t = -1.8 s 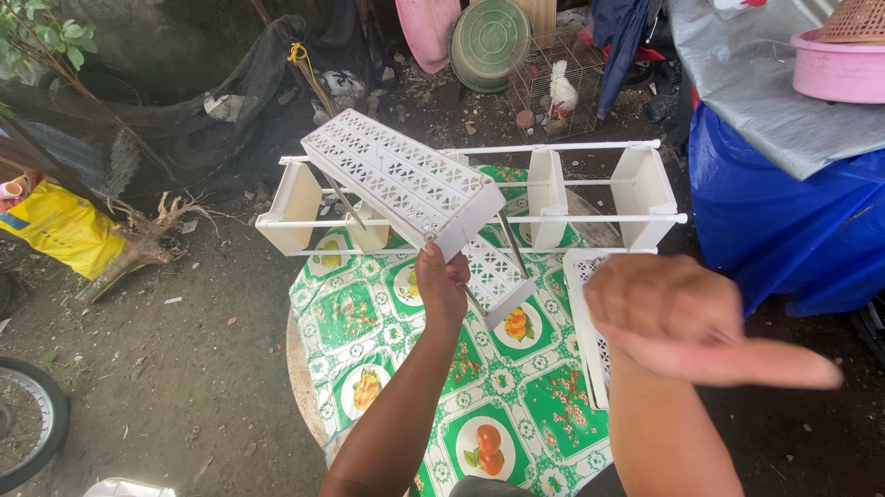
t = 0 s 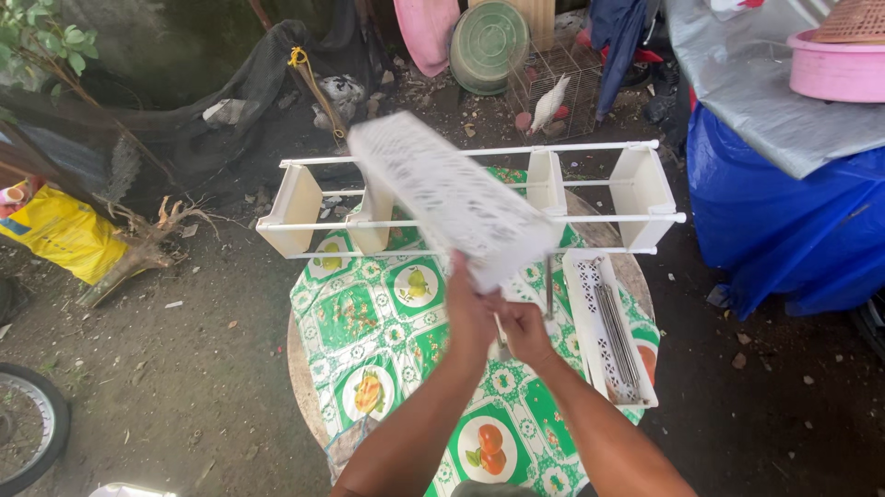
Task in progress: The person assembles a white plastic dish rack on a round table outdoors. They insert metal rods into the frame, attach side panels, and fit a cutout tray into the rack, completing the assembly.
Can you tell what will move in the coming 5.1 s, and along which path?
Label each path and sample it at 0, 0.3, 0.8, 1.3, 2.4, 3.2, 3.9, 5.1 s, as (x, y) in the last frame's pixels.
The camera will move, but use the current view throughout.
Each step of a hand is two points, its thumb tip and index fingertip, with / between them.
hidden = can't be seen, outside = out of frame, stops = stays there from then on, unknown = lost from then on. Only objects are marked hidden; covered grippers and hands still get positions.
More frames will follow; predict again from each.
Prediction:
white cutout tray with metal rod legs: (454, 196) (469, 204) (432, 204) (391, 236) (541, 257) (514, 335) (516, 320) (423, 333)
white cutout tray: (517, 293) (517, 310) (512, 307) (503, 346) (461, 347) (433, 259) (434, 276) (481, 267)
left hand: (480, 260)/(492, 274) (442, 268)/(471, 275) (428, 255)/(465, 247) (354, 239)/(381, 250) (447, 323)/(454, 319) (457, 289)/(443, 300) (385, 266)/(393, 284) (479, 309)/(478, 311)
right hand: (529, 322)/(512, 330) (507, 326)/(524, 345) (547, 300)/(571, 292) (525, 316)/(530, 286) (479, 320)/(497, 319) (462, 305)/(468, 308) (458, 334)/(469, 335) (502, 339)/(499, 340)

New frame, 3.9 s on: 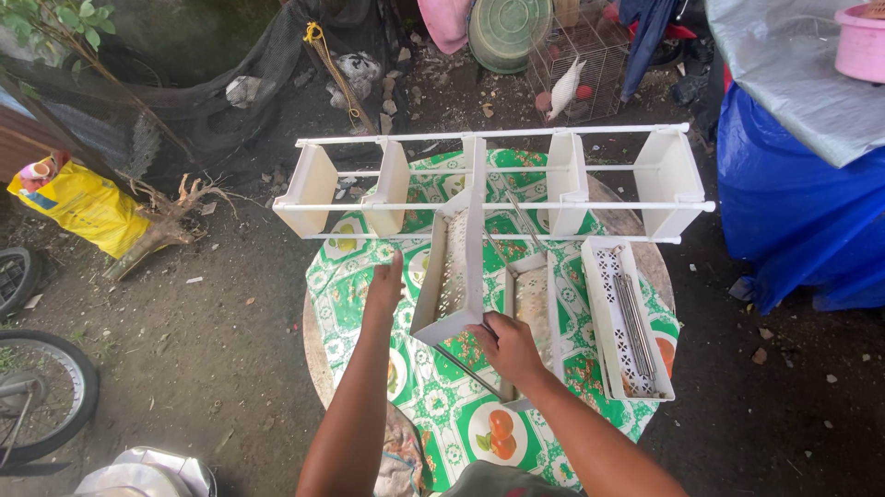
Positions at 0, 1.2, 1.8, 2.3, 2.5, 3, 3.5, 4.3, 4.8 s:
white cutout tray with metal rod legs: (532, 318) (436, 325) (411, 288) (403, 267) (405, 266) (408, 266) (420, 292) (443, 287) (464, 290)
white cutout tray: (451, 269) (497, 261) (478, 380) (484, 349) (490, 352) (494, 339) (511, 354) stops
left hand: (400, 256)/(408, 275) (494, 304)/(493, 306) (489, 330)/(482, 331) (481, 280)/(473, 286) (479, 271)/(471, 278) (477, 259)/(468, 267) (471, 266)/(467, 277) (465, 268)/(466, 271) (453, 266)/(451, 274)
right hand: (473, 328)/(484, 330) (515, 336)/(512, 337) (504, 374)/(483, 332) (499, 324)/(492, 308) (495, 313)/(491, 301) (491, 295)/(485, 285) (487, 305)/(484, 300) (479, 301)/(485, 302) (460, 292)/(475, 301)

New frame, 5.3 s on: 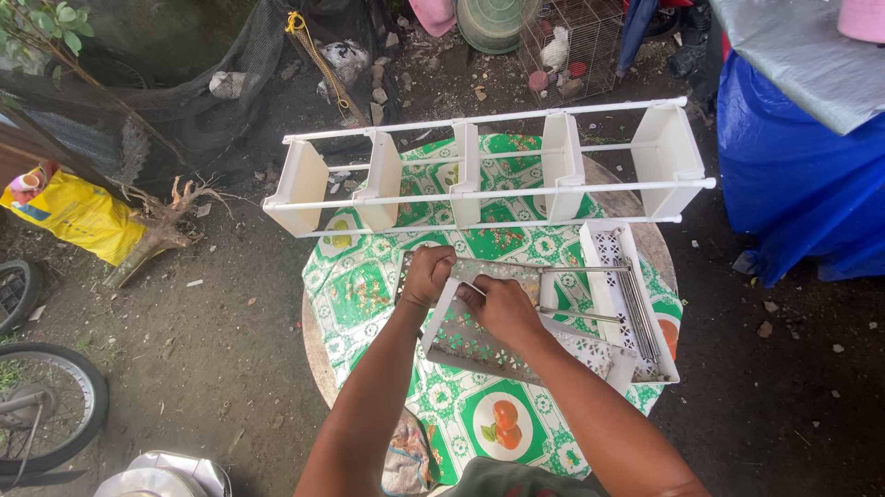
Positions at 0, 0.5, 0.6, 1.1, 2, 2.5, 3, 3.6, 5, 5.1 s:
white cutout tray with metal rod legs: (474, 283) (457, 275) (465, 287) (450, 277) (432, 266) (426, 267) (431, 268) (439, 273) (466, 293) (478, 297)
white cutout tray: (519, 345) (514, 345) (509, 349) (521, 338) (517, 334) (530, 333) (522, 328) (529, 336) (621, 323) (617, 331)
metal rod: hidden hidden hidden hidden (463, 210) (464, 195) (461, 195) (468, 197) (382, 227) (385, 243)
left hand: (451, 261)/(450, 266) (449, 255)/(450, 259) (440, 246)/(444, 252) (456, 234)/(460, 238) (469, 244)/(455, 265) (478, 229)/(464, 248) (476, 234)/(463, 253) (481, 233)/(469, 252) (361, 252)/(374, 264) (368, 274)/(378, 283)
right hand: (460, 291)/(472, 295) (470, 295)/(479, 297) (472, 298)/(482, 298) (490, 290)/(491, 285) (526, 252)/(528, 253) (494, 292)/(507, 280) (492, 293)/(501, 285) (502, 294)/(508, 285) (711, 299)/(651, 244) (717, 299)/(651, 243)

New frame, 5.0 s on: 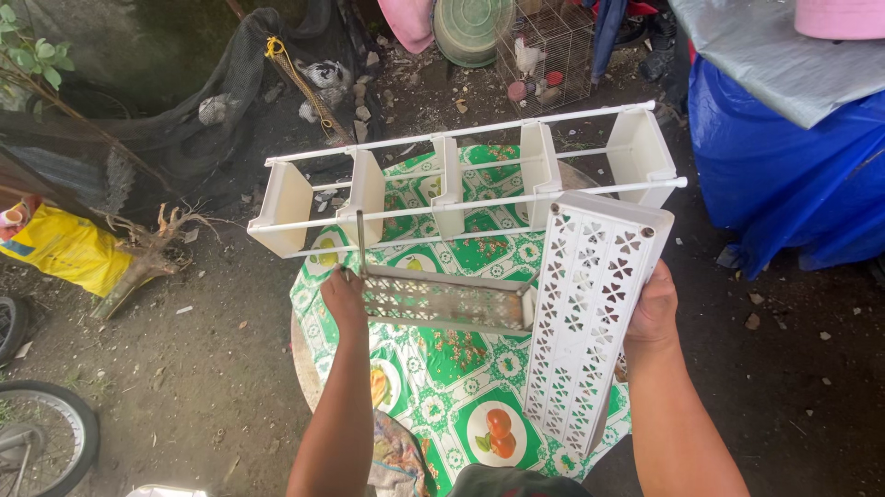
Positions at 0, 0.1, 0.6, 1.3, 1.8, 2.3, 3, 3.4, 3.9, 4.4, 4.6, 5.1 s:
white cutout tray with metal rod legs: (442, 301) (455, 305) (458, 340) (431, 378) (431, 378) (431, 378) (431, 378) (431, 378) (431, 378) (439, 361) (356, 370) (347, 347)
white cutout tray: (590, 320) (587, 328) (580, 335) (509, 331) (526, 349) (489, 332) (585, 268) (619, 282) (615, 296) (602, 307) stops
metal rod: (361, 243) (365, 258) (374, 335) (379, 344) (379, 344) (379, 344) (379, 344) (379, 344) (379, 344) (377, 324) (385, 286) (473, 304)
left hand: (341, 268)/(355, 279) (349, 290)/(361, 298) (353, 355)/(358, 356) (509, 355)/(482, 309) (520, 378)/(498, 320) (480, 355)/(466, 308) (473, 353)/(468, 335) (445, 371)/(438, 358) (423, 406)/(402, 406) (416, 346)/(423, 355) (455, 315)/(454, 318) (475, 380)/(482, 369)
right hand: (669, 290)/(614, 242) (675, 290)/(613, 241) (671, 285)/(598, 246) (573, 242)/(578, 227) (527, 248)/(532, 234) (577, 289)/(563, 285) (603, 339)/(604, 330) (610, 321)/(618, 314) (600, 333)/(624, 318) (559, 375)/(574, 356) (510, 383)/(519, 357) (511, 338)/(509, 315)

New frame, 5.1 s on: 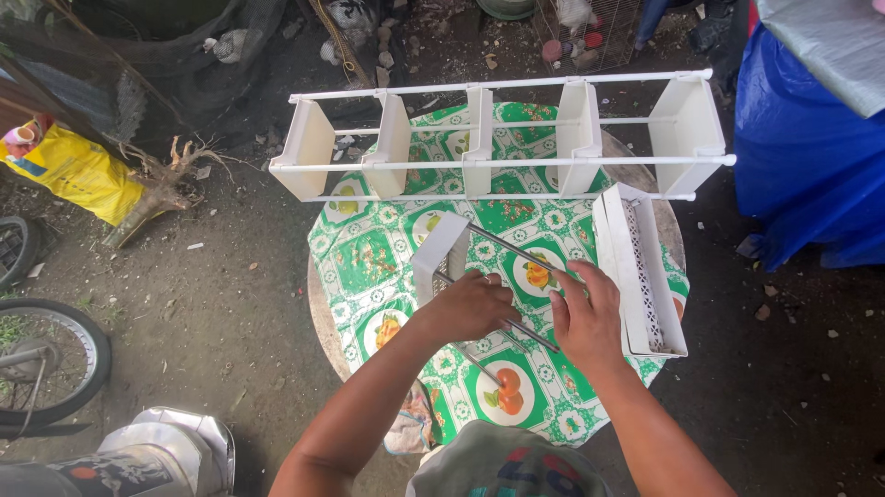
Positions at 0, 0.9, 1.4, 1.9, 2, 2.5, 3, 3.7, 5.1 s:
white cutout tray with metal rod legs: (442, 262) (466, 233) (443, 230) (427, 223) (425, 214) (419, 232) (433, 239) (449, 228) (440, 262)
metal rod: (523, 254) (496, 243) (467, 242) (467, 243) (478, 232) (463, 256) (488, 250) (511, 226) (513, 251)
left hand: (505, 333)/(513, 323) (446, 201)/(443, 182) (422, 204)/(419, 178) (422, 202)/(419, 186) (422, 201)/(417, 184) (423, 212)/(420, 194) (443, 211)/(442, 204) (444, 198)/(441, 186) (463, 223)/(458, 215)
right hand: (551, 295)/(554, 271) (506, 258)/(512, 264) (475, 258)/(479, 277) (479, 252)/(480, 270) (483, 251)/(491, 262) (473, 266)/(473, 289) (492, 259)/(499, 279) (523, 251)/(532, 245) (531, 270)/(543, 280)

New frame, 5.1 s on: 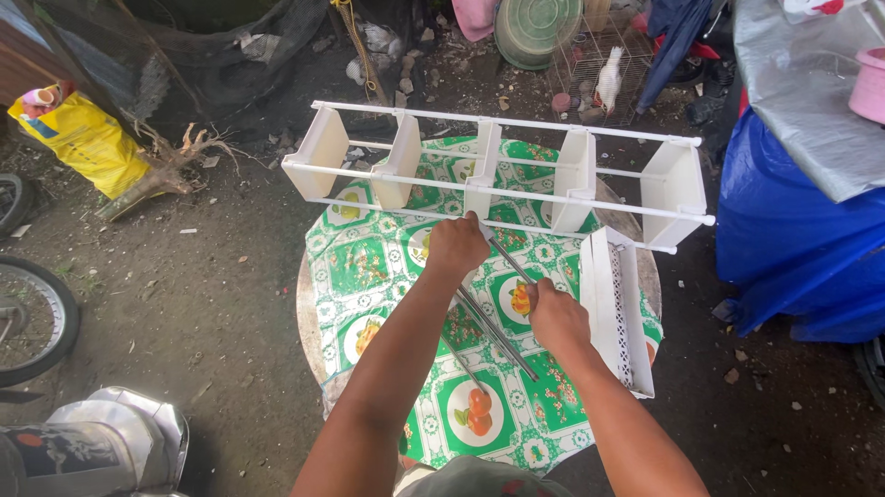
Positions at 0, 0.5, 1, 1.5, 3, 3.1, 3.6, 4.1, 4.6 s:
white cutout tray with metal rod legs: (465, 260) (466, 272) (480, 272) (474, 269) (465, 269) (465, 269) (471, 273) (478, 272) (484, 267)
metal rod: (519, 271) (511, 292) (521, 303) (523, 288) (610, 266) (623, 284) (629, 316) hidden hidden
left hand: (473, 240)/(469, 232) (471, 252)/(468, 233) (484, 258)/(484, 231) (482, 248)/(476, 239) (465, 239)/(462, 217) (466, 238)/(461, 218) (476, 246)/(473, 226) (488, 240)/(482, 226) (493, 246)/(495, 220)
right hand: (532, 293)/(542, 304) (524, 309)/(528, 318) (529, 321)/(532, 338) (534, 308)/(542, 315) (601, 301)/(594, 292) (618, 307)/(621, 299) (613, 333)/(628, 331) (510, 343)/(523, 313) (500, 338)/(496, 356)

